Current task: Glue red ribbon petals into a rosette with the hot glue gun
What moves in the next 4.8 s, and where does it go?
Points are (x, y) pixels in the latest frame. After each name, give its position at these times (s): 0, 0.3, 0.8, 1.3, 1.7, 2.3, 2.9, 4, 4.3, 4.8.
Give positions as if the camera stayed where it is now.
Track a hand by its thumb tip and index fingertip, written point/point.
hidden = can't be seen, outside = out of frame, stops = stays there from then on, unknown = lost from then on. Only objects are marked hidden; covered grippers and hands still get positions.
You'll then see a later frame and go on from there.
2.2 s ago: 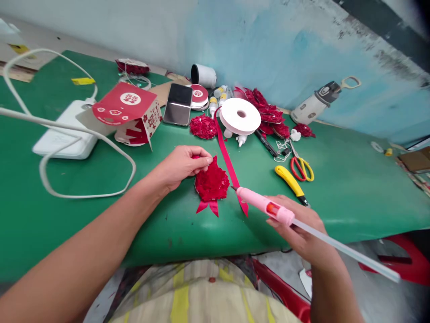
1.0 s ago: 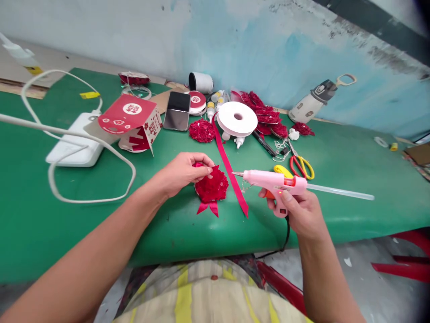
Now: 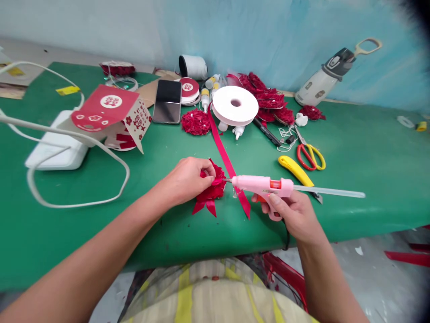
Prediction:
pink hot glue gun: (265, 187) (262, 186) (257, 187) (256, 187) (256, 187) (254, 188) (257, 187) (253, 185) stops
right hand: (268, 196)/(257, 198) (263, 196)/(255, 197) (259, 199)/(253, 203) (258, 199)/(252, 200) (257, 198)/(252, 200) (256, 199)/(252, 204) (258, 198)/(254, 200) (256, 196)/(256, 204) stops

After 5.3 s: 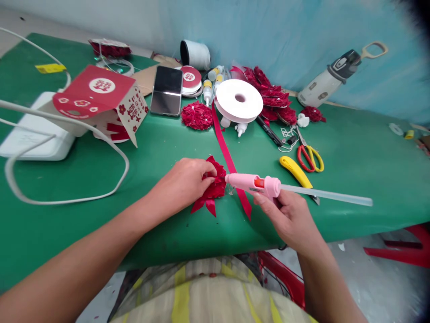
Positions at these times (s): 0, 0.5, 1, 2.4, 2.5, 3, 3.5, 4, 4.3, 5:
right hand: (258, 196)/(263, 210) (259, 200)/(263, 211) (255, 198)/(252, 199) (260, 200)/(256, 202) (260, 201)/(256, 203) (255, 200)/(253, 205) (257, 202)/(252, 206) (255, 201)/(250, 203) (257, 203)/(254, 207) (256, 202)/(256, 207)

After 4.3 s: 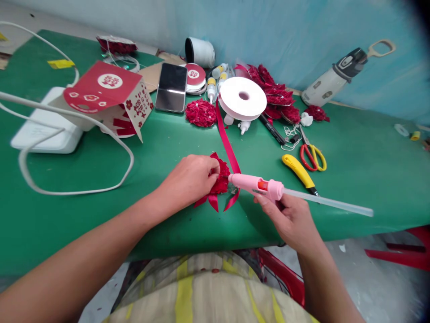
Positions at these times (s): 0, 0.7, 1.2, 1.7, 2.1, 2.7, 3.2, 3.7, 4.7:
pink hot glue gun: (257, 186) (255, 185) (265, 187) (283, 187) (268, 189) (262, 189) (260, 188) stops
small bunch of red ribbon petals: hidden hidden hidden (188, 159) (186, 154) (192, 160) (196, 160) (193, 146) (191, 150)
left hand: (213, 175)/(216, 179) (214, 175)/(216, 176) (215, 175)/(218, 171) (208, 155)/(208, 153) (198, 156)/(203, 143) (203, 152)/(212, 150) (212, 149)/(213, 151) (214, 150)/(212, 150) (217, 154)/(214, 150)
right hand: (259, 199)/(257, 203) (259, 198)/(259, 203) (266, 199)/(263, 202) (279, 201)/(272, 199) (268, 202)/(263, 207) (262, 201)/(258, 211) (262, 198)/(257, 208) stops

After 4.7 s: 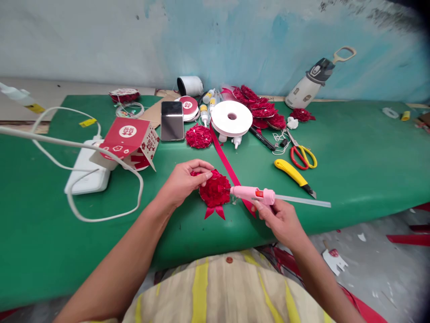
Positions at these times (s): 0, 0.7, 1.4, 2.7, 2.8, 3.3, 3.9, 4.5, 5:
pink hot glue gun: (254, 195) (255, 198) (258, 202) (254, 203) stops
small bunch of red ribbon petals: (196, 174) (210, 174) hidden hidden hidden hidden hidden (213, 173) (215, 176)
left hand: (216, 174)/(214, 170) (225, 180)/(224, 176) (224, 180)/(229, 180) (222, 181)/(227, 181) (222, 181)/(227, 181) (224, 181)/(228, 181) (224, 182)/(227, 182) (223, 177)/(223, 179) (225, 180)/(224, 184)
right hand: (256, 204)/(256, 213) (257, 207)/(252, 208) (258, 213)/(254, 209) (254, 214)/(250, 207) stops

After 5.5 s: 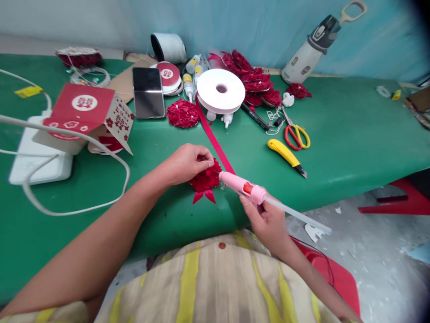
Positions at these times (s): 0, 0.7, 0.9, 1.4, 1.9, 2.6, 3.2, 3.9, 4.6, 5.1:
pink hot glue gun: (243, 188) (241, 188) (239, 188) (237, 189) (239, 195) (240, 196) (239, 193) (239, 191) (237, 191) (235, 193)
right hand: (244, 200)/(241, 195) (242, 201)/(241, 199) (239, 200)/(238, 198) (238, 201)/(237, 198) (239, 209)/(237, 196) (240, 210)/(239, 196) (239, 206)/(238, 195) (239, 205)/(238, 193) (239, 203)/(236, 191) (236, 206)/(234, 190)

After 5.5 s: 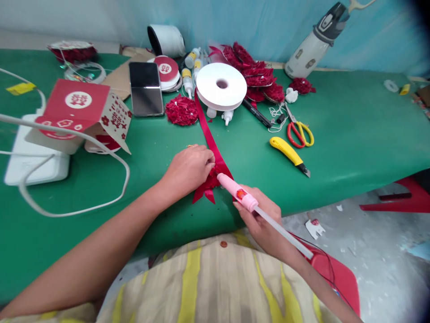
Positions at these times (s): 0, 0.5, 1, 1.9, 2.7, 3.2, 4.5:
long red ribbon strip: (214, 149) (204, 145) (197, 145) stops

